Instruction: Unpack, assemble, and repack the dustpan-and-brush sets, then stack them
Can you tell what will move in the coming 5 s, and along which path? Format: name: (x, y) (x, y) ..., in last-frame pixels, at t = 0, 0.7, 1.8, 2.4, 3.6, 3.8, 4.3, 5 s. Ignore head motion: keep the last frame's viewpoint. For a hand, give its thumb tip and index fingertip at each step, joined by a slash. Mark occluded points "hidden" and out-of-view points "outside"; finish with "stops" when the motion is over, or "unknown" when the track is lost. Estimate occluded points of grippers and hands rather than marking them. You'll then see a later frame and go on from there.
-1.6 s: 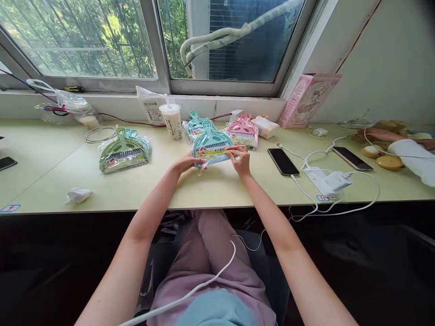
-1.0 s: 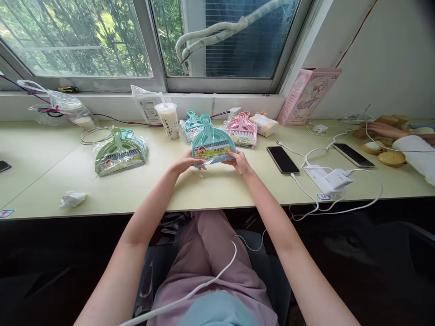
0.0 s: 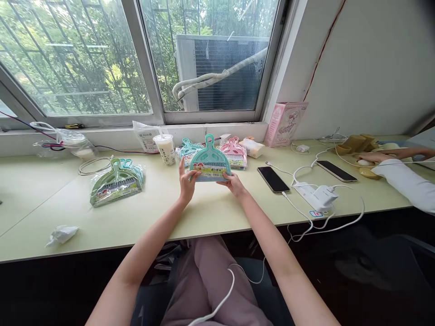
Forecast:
teal packaged dustpan-and-brush set: (210, 162) (210, 168) (112, 192) (120, 187) (114, 184) stops
pink dustpan: (235, 151) (235, 151) (235, 151) (235, 151) (235, 151) (230, 152) (225, 164) (197, 173)
pink brush with white bristles: (235, 151) (235, 151) (235, 151) (235, 151) (235, 151) (230, 151) (225, 162) (196, 171)
colorful printed label card: hidden hidden (230, 162) (230, 162) (230, 162) (229, 160) (226, 170) (200, 181)
clear plastic bag: (235, 154) (235, 154) (235, 154) (235, 154) (235, 154) (230, 154) (225, 165) (197, 175)
left hand: (199, 172)/(201, 173) (203, 175)/(201, 171) (107, 201)/(105, 194) (110, 196)/(88, 191) (190, 184)/(195, 179) (202, 178)/(206, 177) (196, 173)/(198, 174) (194, 173)/(193, 168)
right hand: (221, 172)/(221, 172) (218, 177)/(221, 175) (213, 177)/(206, 182) (211, 182)/(206, 183) (238, 166)/(245, 160) (242, 163)/(246, 162) (241, 165)/(242, 165) (203, 189)/(200, 181)

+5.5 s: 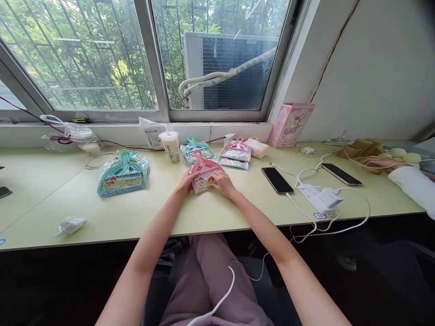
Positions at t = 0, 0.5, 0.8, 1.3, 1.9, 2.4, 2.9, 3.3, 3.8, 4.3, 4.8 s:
pink dustpan: (205, 173) (196, 169) (198, 167) (207, 166) (204, 169) (204, 182) (211, 176) (217, 160) (204, 167) (210, 174) (211, 185)
pink brush with white bristles: (205, 171) (194, 168) (196, 165) (206, 164) (203, 167) (203, 182) (209, 176) (216, 158) (204, 166) (210, 172) (216, 182)
colorful printed label card: (207, 181) (201, 172) (203, 172) (214, 172) (211, 174) (212, 184) (219, 178) (223, 166) (232, 168) (236, 174) (241, 181)
clear plastic bag: (206, 175) (198, 170) (199, 169) (208, 168) (205, 171) (193, 181) (181, 182) (167, 182) stops
left hand: (202, 172)/(201, 166) (189, 168)/(188, 164) (191, 167)/(190, 163) (199, 167)/(201, 162) (184, 163)/(191, 165) (181, 160)/(179, 157) (171, 167)/(171, 167) (184, 161)/(178, 153) (191, 162)/(192, 158) (200, 165)/(202, 163) (210, 170)/(213, 168)
right hand: (209, 185)/(208, 180) (211, 181)/(209, 184) (210, 178)/(208, 178) (218, 171)/(219, 170) (217, 172)/(218, 169) (217, 178)/(215, 174) (224, 173)/(223, 168) (229, 166)/(231, 163) (232, 165)/(231, 166) (234, 163)/(231, 159) (213, 172)/(217, 174)

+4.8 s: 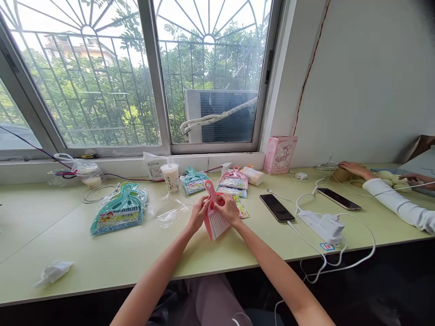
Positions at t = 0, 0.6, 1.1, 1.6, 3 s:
pink dustpan: (212, 216) (213, 216) (211, 213) (204, 199) (204, 203)
left hand: (210, 200)/(213, 198) (209, 198)/(213, 195) (205, 200)/(209, 194) (190, 196)/(195, 190) (196, 195)/(198, 192)

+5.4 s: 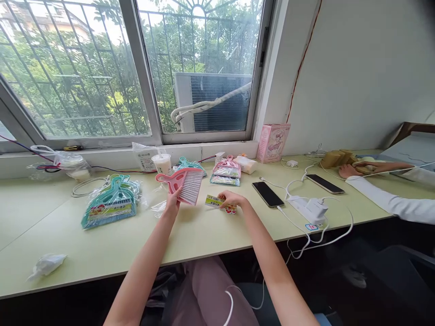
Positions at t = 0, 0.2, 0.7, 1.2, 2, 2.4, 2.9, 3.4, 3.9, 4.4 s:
pink dustpan: (185, 184) (183, 182) (195, 186) (200, 186) (201, 187) (205, 185) (206, 188) (200, 196) (200, 197) (203, 191)
pink brush with white bristles: (184, 184) (183, 182) (194, 186) (198, 185) (200, 186) (204, 185) (205, 187) (199, 196) (199, 198) (201, 190)
colorful printed label card: (220, 204) (217, 194) (212, 189) (208, 193) (208, 191) (212, 190) (214, 190) (210, 196) (209, 197) (211, 192)
clear plastic bag: (160, 207) (160, 207) (160, 207) (160, 207) (160, 207) (160, 207) (164, 207) (163, 210) (164, 206) (179, 199)
left hand: (184, 186)/(179, 182) (185, 187)/(179, 182) (196, 191)/(188, 184) (202, 198)/(192, 183) unknown
right hand: (219, 210)/(218, 204) (214, 197)/(211, 197) (212, 187)/(214, 191) (209, 191)/(214, 199) (209, 189)/(209, 192) (210, 190)/(212, 190) (212, 190)/(214, 189) (209, 197)/(210, 196) (208, 198)/(209, 196) (209, 192)/(210, 191)

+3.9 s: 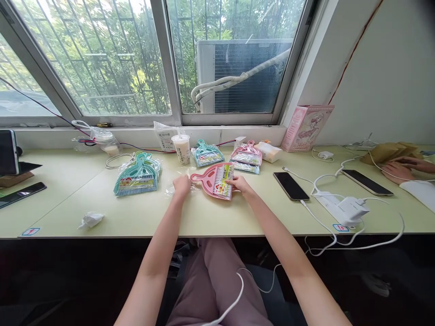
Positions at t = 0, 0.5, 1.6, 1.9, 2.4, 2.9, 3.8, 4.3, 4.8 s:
pink dustpan: (216, 180) (219, 174) (230, 164) (234, 162) (223, 166) (227, 168) (225, 168) (231, 169) (227, 166)
pink brush with white bristles: (215, 180) (218, 173) (228, 162) (233, 160) (222, 164) (226, 166) (224, 167) (229, 167) (225, 165)
colorful printed label card: (225, 181) (227, 176) (235, 171) (238, 171) (228, 173) (230, 176) (231, 175) (235, 177) (232, 173)
clear plastic bag: (181, 185) (195, 179) (229, 158) (234, 158) (223, 163) (228, 166) (227, 166) (232, 168) (229, 165)
left hand: (188, 180)/(188, 181) (196, 169)/(195, 171) (220, 175)/(225, 174) (219, 173)/(220, 168) (222, 181)/(218, 166) (224, 183)/(220, 167) (227, 181)/(215, 168) (230, 185)/(219, 169) (227, 181)/(214, 168)
right hand: (224, 181)/(225, 180) (226, 176)/(227, 175) (233, 170)/(234, 172) (236, 171)/(237, 172) (231, 172)/(232, 172) (241, 168)/(240, 170) (230, 173)/(236, 170) (243, 167)/(244, 169) (232, 170)/(235, 169)

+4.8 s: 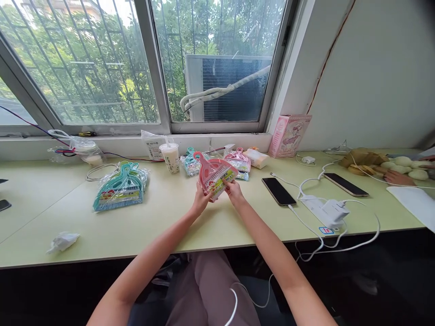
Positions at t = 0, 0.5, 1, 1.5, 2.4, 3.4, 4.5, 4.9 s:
pink dustpan: (216, 175) (224, 169) (216, 174) (216, 175) (216, 174) (212, 176) (194, 175) (196, 179)
pink brush with white bristles: (215, 173) (222, 168) (215, 172) (214, 173) (215, 172) (211, 174) (193, 174) (195, 176)
colorful printed label card: (222, 181) (228, 178) (222, 181) (221, 181) (222, 181) (217, 183) (198, 181) (198, 185)
clear plastic bag: (216, 174) (224, 169) (216, 174) (216, 175) (216, 174) (212, 178) (195, 181) (196, 186)
left hand: (216, 190)/(203, 177) (214, 185)/(212, 181) (213, 186)/(212, 176) (214, 188)/(211, 177) (216, 187)/(216, 185) (213, 187)/(209, 182) (192, 182)/(192, 181) (189, 185)/(192, 185)
right hand: (221, 178)/(224, 177) (230, 176)/(232, 174) (222, 179)/(225, 177) (221, 179)/(223, 177) (223, 179)/(225, 177) (220, 179)/(220, 180) (229, 176)/(224, 174) (212, 187)/(214, 170)

